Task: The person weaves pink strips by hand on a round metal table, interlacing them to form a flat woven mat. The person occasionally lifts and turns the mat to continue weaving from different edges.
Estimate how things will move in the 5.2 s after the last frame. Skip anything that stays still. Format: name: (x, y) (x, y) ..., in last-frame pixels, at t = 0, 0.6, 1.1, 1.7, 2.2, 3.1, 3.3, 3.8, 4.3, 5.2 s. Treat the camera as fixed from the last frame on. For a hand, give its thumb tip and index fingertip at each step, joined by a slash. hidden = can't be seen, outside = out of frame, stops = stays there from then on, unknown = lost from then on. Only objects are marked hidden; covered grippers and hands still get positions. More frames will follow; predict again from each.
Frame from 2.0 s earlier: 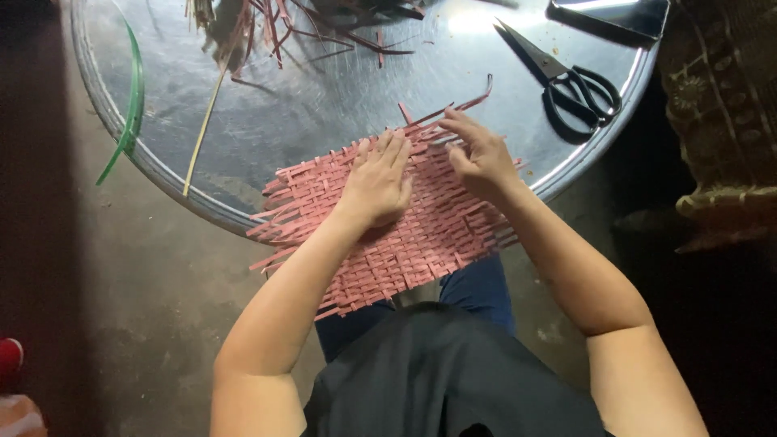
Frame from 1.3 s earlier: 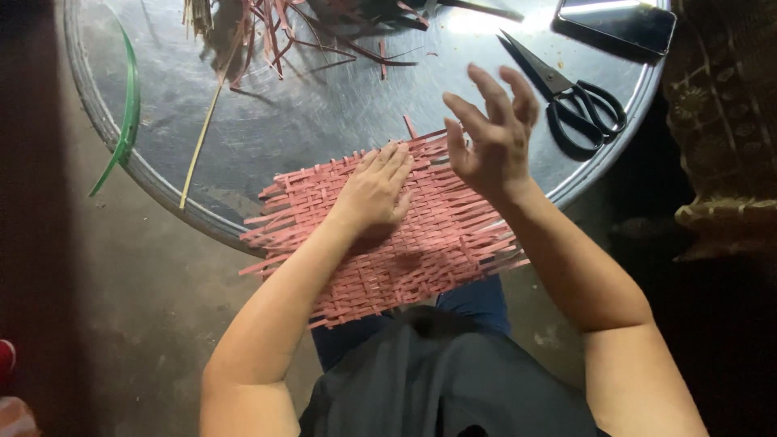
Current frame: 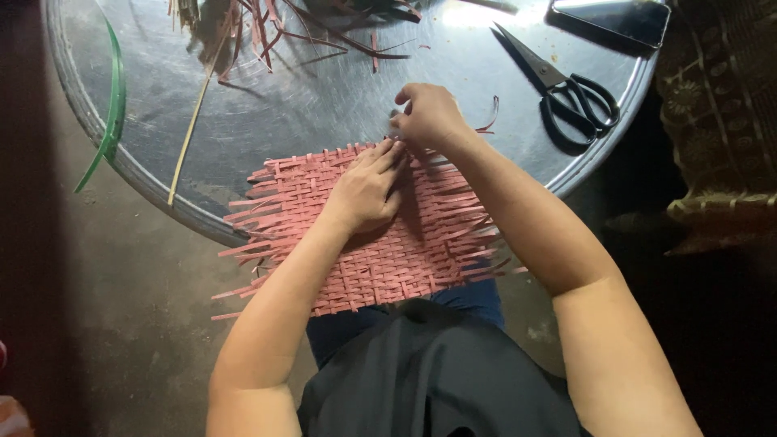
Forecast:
left hand: (398, 192)/(408, 159) (404, 190)/(408, 156) (409, 193)/(407, 159) (408, 191)/(416, 158) (411, 195)/(409, 162) (406, 195)/(411, 161) (405, 196)/(411, 163) (411, 195)/(411, 162) (413, 199)/(413, 172) (419, 178)/(424, 164)
right hand: (396, 117)/(399, 103) (406, 122)/(405, 115) (417, 128)/(415, 123) (415, 128)/(407, 125) (426, 145)/(416, 145) (407, 157)/(408, 147) (409, 160)/(408, 149) (413, 145)/(410, 140) (413, 152)/(413, 148) (429, 167)/(437, 172)

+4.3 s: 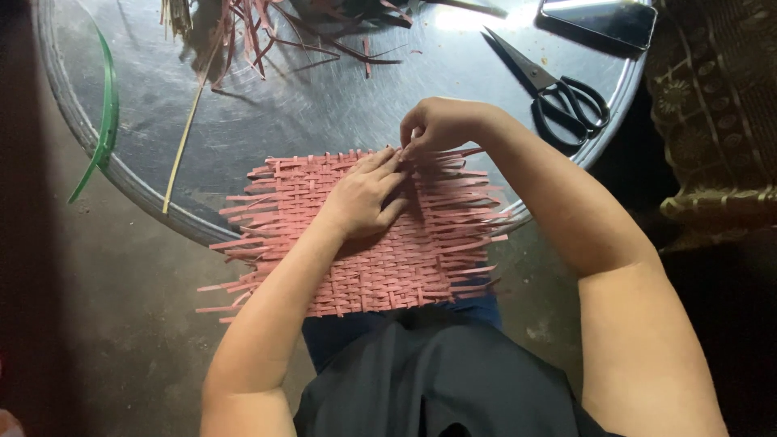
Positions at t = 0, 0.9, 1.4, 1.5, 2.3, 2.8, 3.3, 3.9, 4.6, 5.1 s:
left hand: (405, 202)/(405, 176) (410, 181)/(415, 168) stops
right hand: (404, 156)/(404, 152) (420, 171)/(428, 175) (422, 165)/(426, 168) (424, 164)/(428, 167) (430, 165)/(423, 170) (443, 169)/(423, 171) (441, 173)/(427, 170) (438, 180)/(423, 172) (436, 181)/(426, 176) (436, 186)/(424, 181)

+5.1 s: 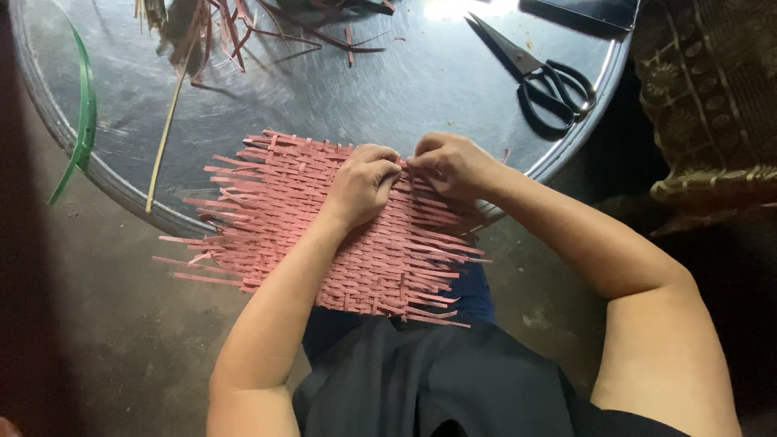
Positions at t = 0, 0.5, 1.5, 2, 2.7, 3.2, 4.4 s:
left hand: (398, 173)/(399, 175) (400, 182)/(402, 179) (420, 190)/(418, 189) (411, 183)/(412, 182) (412, 185)/(416, 182) (410, 188)/(417, 187) (408, 196)/(409, 186)
right hand: (423, 176)/(411, 171) (422, 171)/(413, 168) (419, 170)/(413, 168) (429, 174)/(417, 174) (432, 184)/(417, 174) (430, 186)/(424, 185) (430, 203)/(424, 194)

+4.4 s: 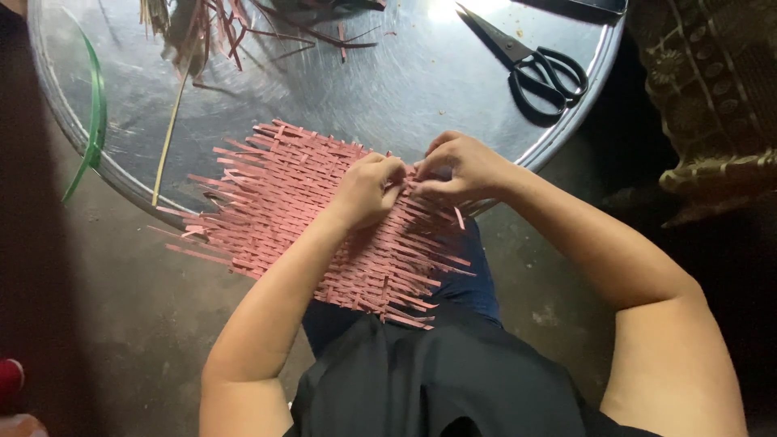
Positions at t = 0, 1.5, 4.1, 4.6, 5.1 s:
pink woven mat: (331, 222) (345, 238) (394, 106) (382, 128) (379, 129)
left hand: (401, 187)/(402, 177) (409, 193)/(407, 185) (379, 151)/(382, 148) (373, 227)/(376, 215) (384, 245)/(382, 221)
right hand: (420, 192)/(415, 184) (431, 181)/(429, 183) (439, 90)/(415, 84) (380, 164)/(382, 166) (370, 163)/(368, 165)

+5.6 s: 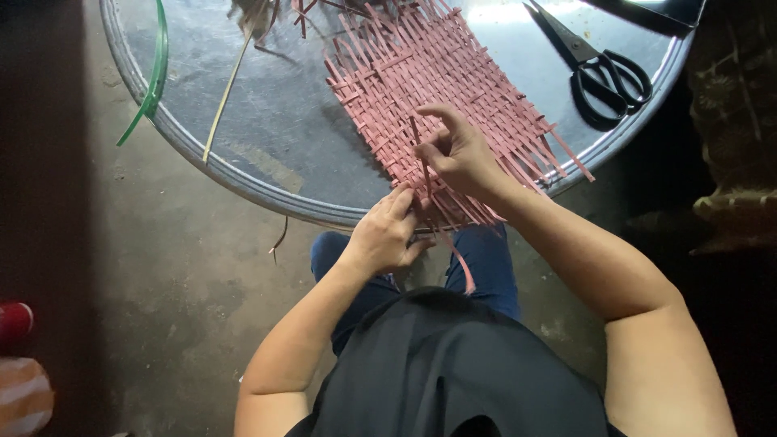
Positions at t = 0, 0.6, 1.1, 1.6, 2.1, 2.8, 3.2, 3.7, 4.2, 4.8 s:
right hand: (418, 149)/(416, 112) (408, 147)/(398, 113) (424, 152)/(405, 148) (412, 144)/(407, 132) (429, 181)/(420, 187) (430, 180)/(423, 182) (432, 189)/(424, 193) (430, 186)/(425, 189) stops

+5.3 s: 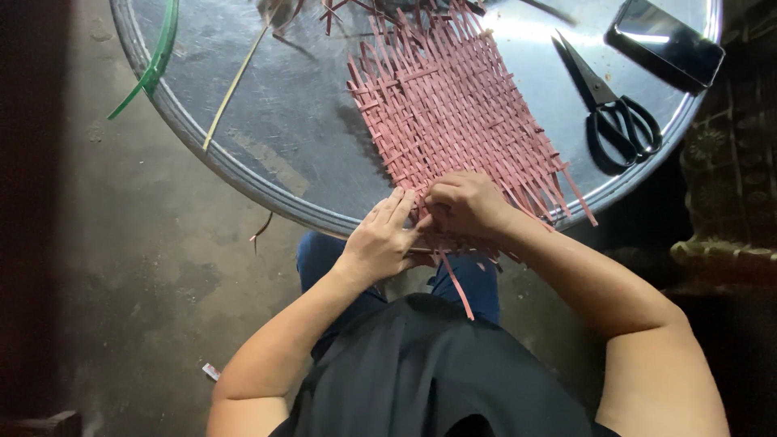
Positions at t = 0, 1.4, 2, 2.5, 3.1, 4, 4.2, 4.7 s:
pink woven mat: (449, 130) (463, 133) (464, 127) (462, 143) (458, 138) (457, 130) stops
left hand: (425, 260)/(435, 217) (423, 187)/(420, 166) (422, 179)/(414, 157) (428, 206)/(415, 174) (425, 192)/(428, 189) (427, 191)/(427, 196) (429, 193)/(429, 197) (427, 184)/(431, 176)
right hand: (432, 204)/(436, 208) (433, 198)/(438, 200) (436, 204)/(432, 203) (440, 215)/(441, 220) (436, 211)/(437, 204) (433, 193)/(433, 197) (433, 191)/(432, 195) (436, 185)/(437, 192)

